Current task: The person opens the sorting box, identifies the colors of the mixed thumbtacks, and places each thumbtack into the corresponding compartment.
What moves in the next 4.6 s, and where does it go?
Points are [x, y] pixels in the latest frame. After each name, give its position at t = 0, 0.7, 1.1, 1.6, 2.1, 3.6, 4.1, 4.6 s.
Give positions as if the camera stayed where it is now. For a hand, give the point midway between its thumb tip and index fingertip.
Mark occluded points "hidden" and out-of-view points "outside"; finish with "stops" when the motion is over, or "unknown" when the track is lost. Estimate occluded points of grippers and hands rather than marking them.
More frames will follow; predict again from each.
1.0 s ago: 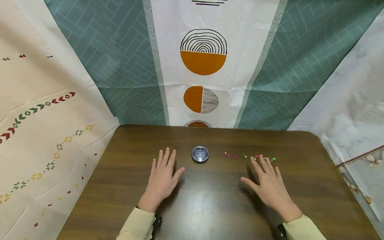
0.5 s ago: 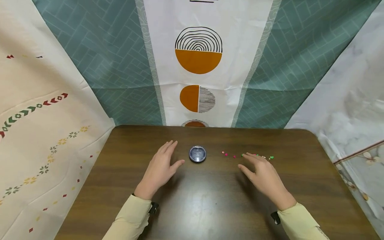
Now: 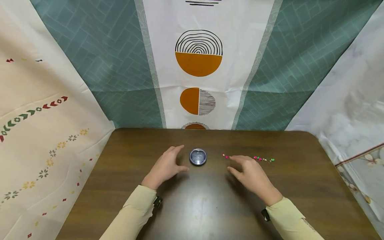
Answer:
left hand: [185, 158] [195, 157] stops
right hand: [227, 164] [212, 157] [203, 160] [199, 159] [200, 162] [201, 162] [199, 156] [200, 149]

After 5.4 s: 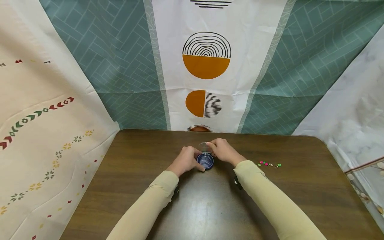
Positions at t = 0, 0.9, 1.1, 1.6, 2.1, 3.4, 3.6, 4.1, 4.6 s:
pale pink thumbtack: hidden [229, 158] [229, 158] [229, 158] [229, 158] [228, 157] [221, 153] [212, 153] [209, 157]
right hand: [206, 148] [229, 141] [234, 149] [229, 158] [228, 160] [226, 157] [220, 154] [210, 154] [207, 158]

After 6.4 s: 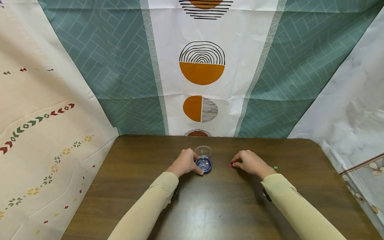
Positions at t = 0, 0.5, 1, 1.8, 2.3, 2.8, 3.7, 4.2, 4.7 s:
bright pink thumbtack: [229, 165] [229, 165] [230, 166] [229, 162] [223, 158] [211, 157] [206, 162] stops
right hand: [231, 166] [229, 167] [228, 168] [228, 163] [222, 159] [210, 158] [205, 163] [210, 160] [233, 155]

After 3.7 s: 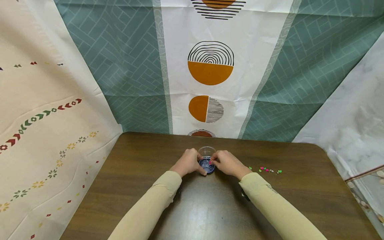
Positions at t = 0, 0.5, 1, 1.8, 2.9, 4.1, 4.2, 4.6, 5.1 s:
dark pink thumbtack: hidden hidden [241, 168] [242, 168] [240, 170] [237, 170] [237, 170] [236, 166] [229, 162]
right hand: [209, 163] [214, 161] [237, 157] [241, 170] [239, 172] [236, 172] [236, 172] [235, 169] [227, 162]

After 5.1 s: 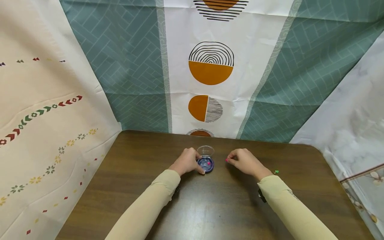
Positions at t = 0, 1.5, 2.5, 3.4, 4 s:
dark pink thumbtack: [227, 161] [209, 161] stops
right hand: [226, 162] [207, 161] [226, 154] [263, 170] [263, 172]

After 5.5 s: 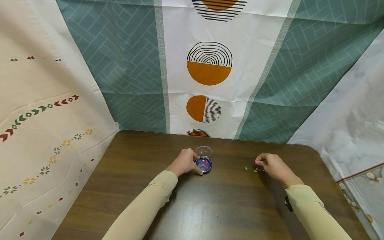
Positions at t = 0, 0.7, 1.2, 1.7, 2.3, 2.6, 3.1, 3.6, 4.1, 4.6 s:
bright pink thumbtack: [256, 163] [242, 155] [225, 152] [211, 158] [206, 162] stops
right hand: [255, 164] [240, 156] [223, 154] [209, 159] [204, 162] [204, 162] [207, 160] [229, 151] [252, 158] [257, 168]

